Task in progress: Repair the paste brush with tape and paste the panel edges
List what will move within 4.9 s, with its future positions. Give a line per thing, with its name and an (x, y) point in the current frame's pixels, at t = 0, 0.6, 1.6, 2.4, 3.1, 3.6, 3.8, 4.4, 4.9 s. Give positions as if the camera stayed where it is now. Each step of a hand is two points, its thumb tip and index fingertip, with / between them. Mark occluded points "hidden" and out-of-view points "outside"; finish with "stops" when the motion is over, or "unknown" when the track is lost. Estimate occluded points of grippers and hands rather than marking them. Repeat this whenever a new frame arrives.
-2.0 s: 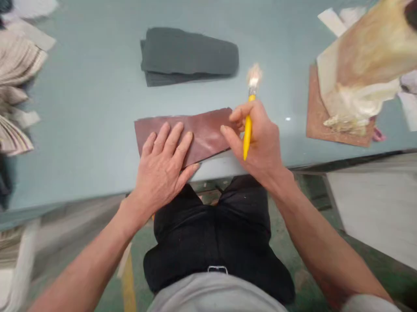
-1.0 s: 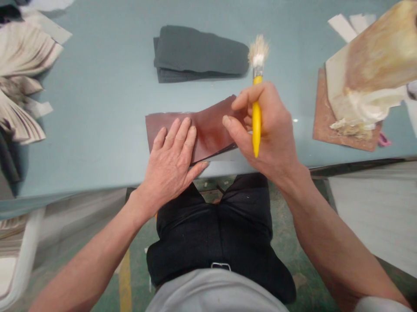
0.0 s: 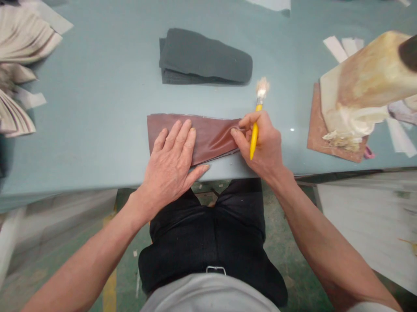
left hand: (208, 166)/(196, 130) (206, 160)/(200, 126) (205, 158)/(202, 125) (186, 157)/(191, 130) (170, 162)/(164, 116) (162, 156)/(156, 114) (162, 156)/(157, 114) (161, 153)/(150, 115) (156, 149)/(154, 142)
right hand: (234, 133)/(240, 127) (235, 132)/(241, 127) (235, 134)/(241, 127) (234, 137)/(241, 129) (232, 139)/(240, 129) stops

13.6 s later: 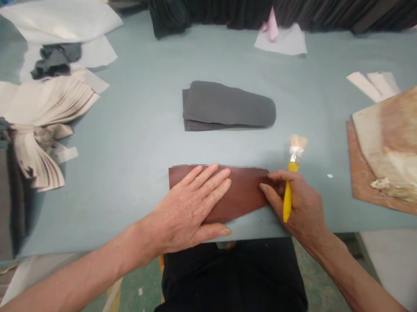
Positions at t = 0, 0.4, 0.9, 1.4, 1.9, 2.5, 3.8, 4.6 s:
yellow-handled paste brush: (291, 176) (294, 174) (295, 173) (305, 176) (275, 161) (271, 178) (310, 189) (238, 156)
reddish-brown leather panel with grey backing: (220, 192) (222, 193) (222, 194) (227, 195) (221, 195) (219, 193) (233, 203) (224, 193)
left hand: (229, 232)/(229, 183) (219, 200)/(210, 162) (215, 191)/(196, 156) (232, 203)/(245, 187) (238, 207)/(244, 175) (241, 207)/(247, 174) (245, 255)/(278, 225) (229, 204)/(234, 180)
right hand: (263, 185)/(268, 178) (264, 185)/(268, 177) (266, 184)/(270, 175) (274, 187)/(278, 178) (241, 190)/(249, 168) (244, 202)/(248, 186) (290, 194)/(281, 190) (204, 169)/(217, 145)

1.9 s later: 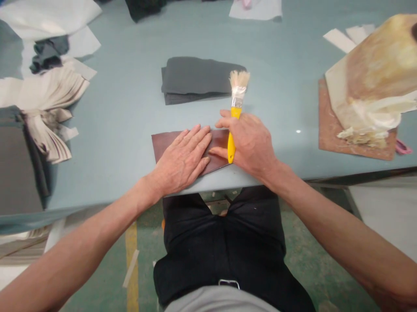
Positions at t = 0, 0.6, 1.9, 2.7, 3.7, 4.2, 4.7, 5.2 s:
yellow-handled paste brush: (235, 116) (236, 134) (260, 133) (199, 113) (262, 134) (252, 128) (190, 129) (225, 132)
left hand: (209, 161)/(215, 136) (212, 161)/(218, 135) (212, 193)/(235, 165) (201, 159)/(209, 142) (199, 154)/(190, 129) (197, 152)/(189, 129) (187, 152)/(183, 129) (189, 150)/(181, 129)
right hand: (210, 145)/(217, 127) (216, 158)/(218, 144) (246, 141)/(238, 138) (171, 124)/(182, 105) (244, 143)/(249, 128) (233, 137)/(231, 125) (171, 137)/(173, 126) (208, 146)/(209, 129)

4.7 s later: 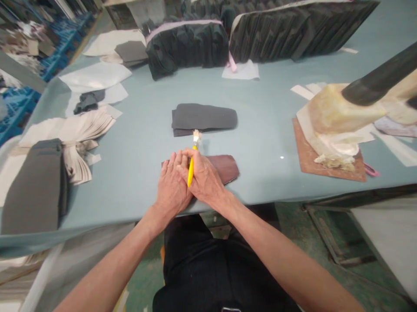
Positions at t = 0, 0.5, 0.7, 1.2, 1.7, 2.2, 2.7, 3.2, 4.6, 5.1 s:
yellow-handled paste brush: (194, 157) (221, 158) (222, 159) (229, 158) (228, 158) (228, 158) (229, 159) (231, 158) (261, 159) (254, 164)
reddish-brown leather panel with grey backing: (203, 172) (197, 177) (198, 176) (198, 174) (197, 176) (195, 176) (195, 177) (196, 174) (201, 175) (203, 176)
left hand: (191, 175)/(187, 156) (193, 173)/(186, 156) (197, 175)/(191, 157) (216, 179)/(211, 157) (220, 182)/(211, 158) (197, 190)/(179, 162) (185, 190)/(170, 165) (212, 181)/(208, 158) (243, 182)/(229, 145) (210, 197)/(194, 164)
right hand: (179, 164)/(181, 155) (208, 170)/(209, 156) (212, 170)/(212, 156) (219, 168)/(217, 156) (218, 170)/(217, 157) (219, 170)/(217, 157) (221, 169)/(218, 157) (222, 167)/(219, 155) (255, 157)/(249, 152) (245, 166)/(244, 159)

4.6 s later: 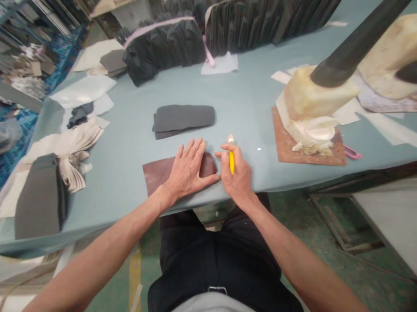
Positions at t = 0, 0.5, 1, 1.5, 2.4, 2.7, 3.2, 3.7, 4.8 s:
yellow-handled paste brush: (231, 154) (227, 159) (225, 156) (203, 146) (116, 151) (123, 159) (153, 152) (162, 156) (172, 165)
reddish-brown leather panel with grey backing: (178, 174) (180, 175) (179, 176) (170, 176) (73, 185) (83, 190) (141, 206) (115, 218) (116, 194)
dark grey tapered panel: hidden hidden hidden hidden (97, 180) (104, 194) (144, 204) (142, 206) (153, 195)
left hand: (219, 177)/(205, 143) (189, 194)/(172, 165) (185, 194)/(174, 171) (184, 192)/(170, 171) (96, 200)/(125, 187) (89, 211)/(126, 197) (121, 248)/(138, 196) (111, 227)/(139, 205) (104, 202)/(122, 198)
right hand: (224, 152)/(221, 148) (217, 162)/(218, 155) (211, 163)/(216, 154) (182, 152)/(191, 142) (95, 169)/(102, 159) (96, 166)/(115, 152) (129, 153)/(156, 146) (137, 157)/(162, 148) (142, 172)/(172, 161)

